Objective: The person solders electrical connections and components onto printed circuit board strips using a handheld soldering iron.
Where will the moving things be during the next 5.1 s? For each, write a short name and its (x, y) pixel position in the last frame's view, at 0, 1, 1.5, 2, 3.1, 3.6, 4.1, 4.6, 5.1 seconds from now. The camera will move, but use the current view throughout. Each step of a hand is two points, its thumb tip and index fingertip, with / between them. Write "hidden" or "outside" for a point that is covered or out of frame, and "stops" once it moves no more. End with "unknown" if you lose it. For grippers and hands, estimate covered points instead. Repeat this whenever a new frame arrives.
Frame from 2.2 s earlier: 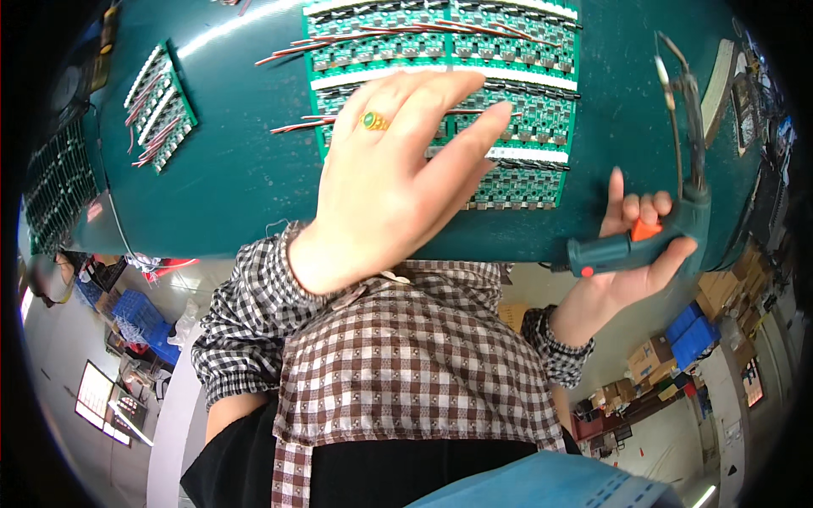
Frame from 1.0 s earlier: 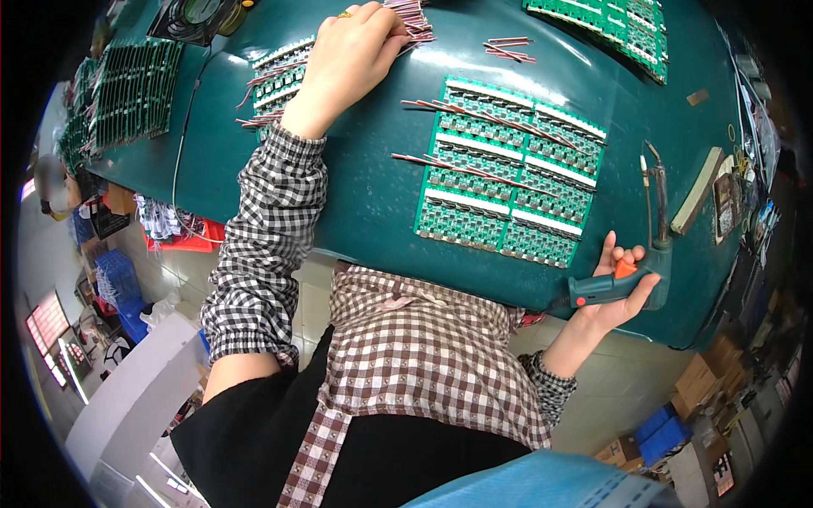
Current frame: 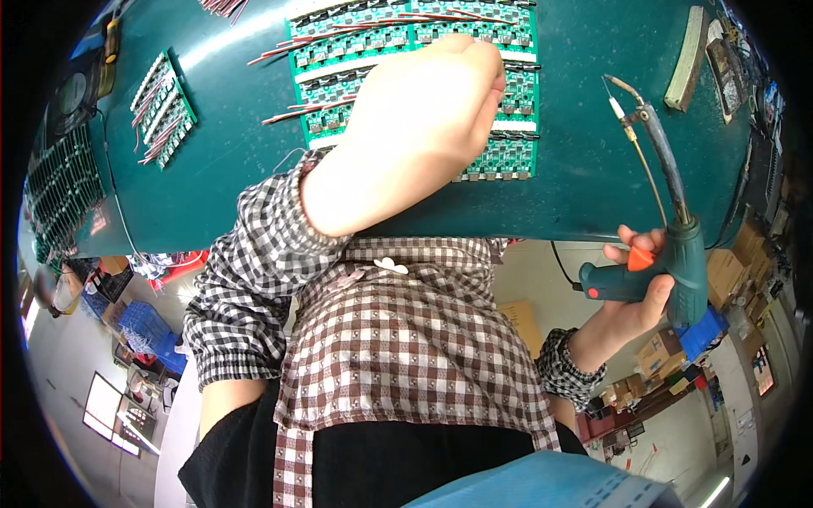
green soldering gun: (683, 244) (647, 235) (634, 233) (626, 231) (621, 229) stops
right hand: (670, 281)/(660, 228) (631, 276)/(627, 230) (606, 276)/(618, 231) (594, 273)/(605, 234) (589, 270)/(600, 235) (589, 270)/(608, 232) (595, 271)/(613, 231) (593, 270)/(609, 228) (591, 269)/(605, 227)

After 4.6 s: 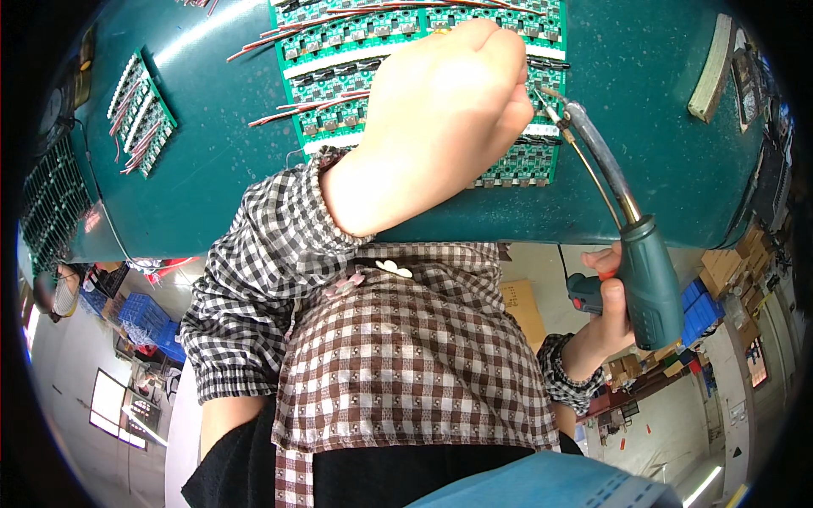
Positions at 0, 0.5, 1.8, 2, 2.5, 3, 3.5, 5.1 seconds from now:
right hand: (609, 282)/(626, 236) (607, 281)/(622, 234) (606, 281)/(621, 235) (603, 283)/(619, 235) (606, 281)/(619, 236) (606, 284)/(622, 238) (600, 284)/(620, 238) (634, 282)/(636, 234)

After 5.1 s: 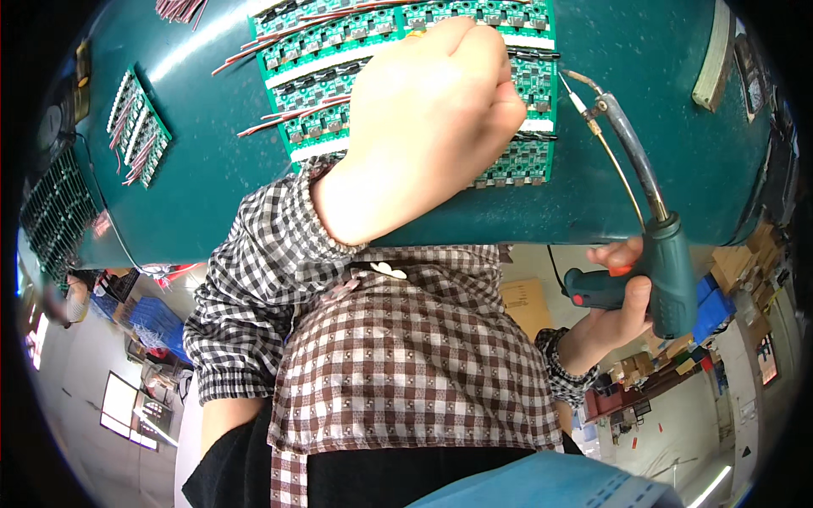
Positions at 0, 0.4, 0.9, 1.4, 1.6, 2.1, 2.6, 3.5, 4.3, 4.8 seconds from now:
green soldering gun: (664, 240) (646, 247) (640, 244) (638, 243) (638, 243) (635, 242) (643, 244) (698, 182) (703, 176) (695, 169)
red, white and black wire: hidden (494, 88) hidden hidden hidden hidden hidden (445, 83) stops
red, white and black wire: hidden hidden hidden hidden hidden hidden hidden hidden outside (228, 18)
left hand: (490, 78)/(484, 77) (487, 82)/(486, 78) (490, 80)/(489, 76) (492, 87)/(485, 78) (492, 88)/(484, 78) (494, 87)/(486, 81) (493, 85)/(481, 79) (270, 62)/(262, 52) outside/(210, 1) (211, 25)/(208, 30)
right hand: (641, 284)/(643, 232) (620, 296)/(616, 246) (607, 293)/(618, 241) (606, 292)/(613, 244) (608, 293)/(614, 241) (604, 290)/(613, 236) (610, 293)/(621, 236) (700, 223)/(666, 172) (705, 205)/(678, 169) (696, 202)/(667, 161)

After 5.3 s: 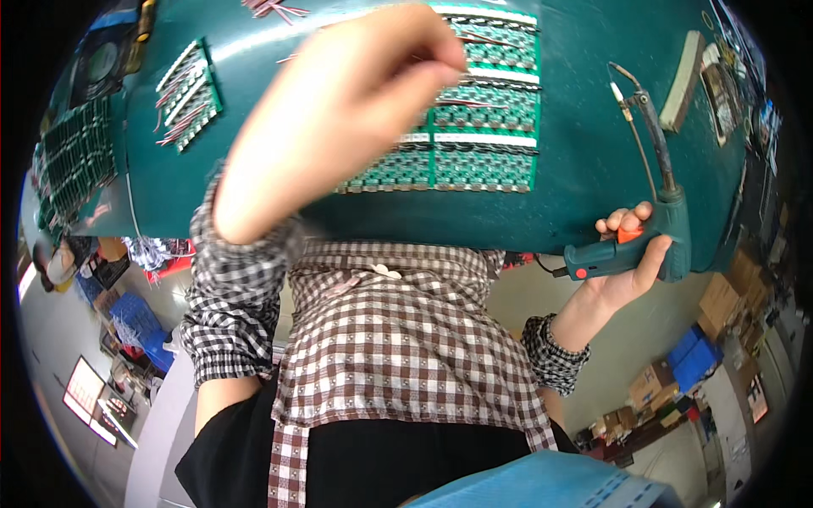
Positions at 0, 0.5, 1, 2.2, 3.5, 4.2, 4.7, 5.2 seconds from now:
green soldering gun: (669, 213) (668, 256) (654, 261) (623, 250) (619, 248) (619, 248) (617, 247) (613, 244)
red, white and black wire: (390, 56) (487, 107) hidden hidden hidden hidden hidden hidden
left hand: (444, 77)/(441, 59) (496, 103)/(491, 95) (509, 110)/(501, 105) (510, 115)/(502, 105) (513, 111)/(504, 101) stops
right hand: (669, 244)/(642, 208) (660, 293)/(643, 248) (638, 294)/(633, 254) (596, 289)/(605, 250) (589, 281)/(604, 247) (586, 281)/(605, 245) stops

